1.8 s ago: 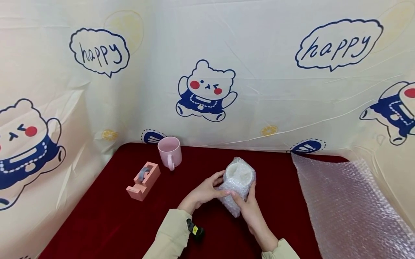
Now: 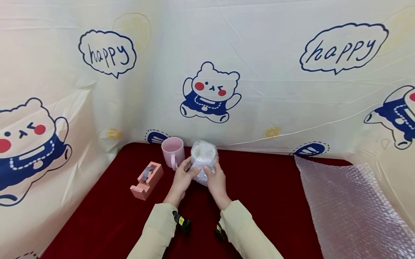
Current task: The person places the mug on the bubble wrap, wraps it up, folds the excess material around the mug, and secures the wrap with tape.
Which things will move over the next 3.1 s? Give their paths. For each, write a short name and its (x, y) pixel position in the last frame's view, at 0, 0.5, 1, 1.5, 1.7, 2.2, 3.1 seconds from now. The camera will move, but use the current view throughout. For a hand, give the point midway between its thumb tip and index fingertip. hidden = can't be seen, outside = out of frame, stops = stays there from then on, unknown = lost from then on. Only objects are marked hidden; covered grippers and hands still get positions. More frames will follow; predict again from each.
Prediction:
bubble-wrapped white mug: (203, 161) (200, 158) stops
left hand: (189, 162) (184, 160) (184, 157) (182, 157) (182, 157) (181, 158) (188, 163)

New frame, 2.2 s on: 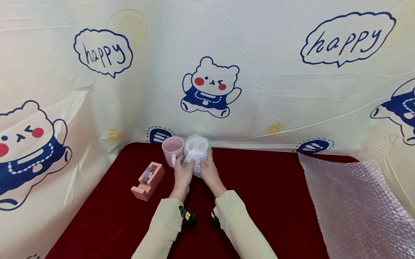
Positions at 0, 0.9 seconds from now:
left hand: (182, 157) (188, 163)
right hand: (200, 153) (249, 161)

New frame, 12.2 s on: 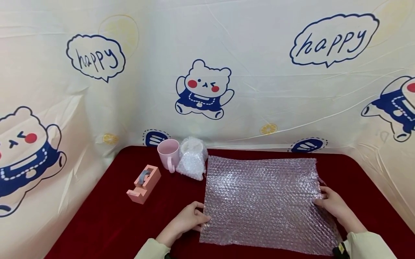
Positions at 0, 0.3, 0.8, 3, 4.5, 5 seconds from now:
pink mug: (169, 154) (169, 154) (169, 154) (167, 152) (169, 155) (196, 160)
left hand: (201, 213) (190, 199) (164, 173) (161, 161) (158, 171) (181, 175)
right hand: (312, 195) (313, 195) (328, 208) unknown

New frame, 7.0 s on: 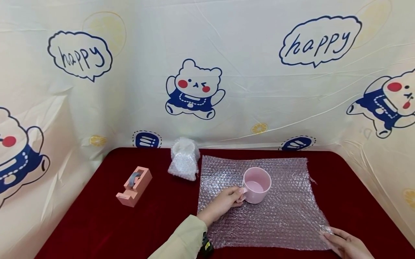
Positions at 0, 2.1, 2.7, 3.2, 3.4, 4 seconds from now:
left hand: (237, 195) (204, 170) (202, 173) (205, 173) (207, 175) (208, 165)

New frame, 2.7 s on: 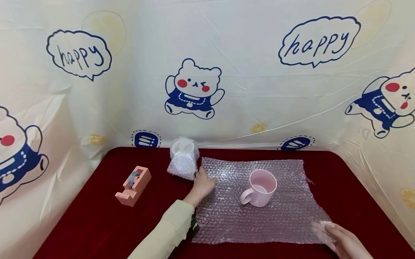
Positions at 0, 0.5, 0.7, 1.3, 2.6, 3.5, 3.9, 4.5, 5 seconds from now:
bubble wrap sheet: (257, 204) (257, 203) (257, 204) (255, 204) (243, 203) stops
left hand: (201, 172) (204, 172) (207, 174) (208, 164) (216, 162) (216, 162) (216, 162) (219, 161) (222, 161)
right hand: (315, 225) (318, 221) (319, 218) (315, 201) (277, 176) (261, 194) (256, 193) (256, 195) (260, 200)

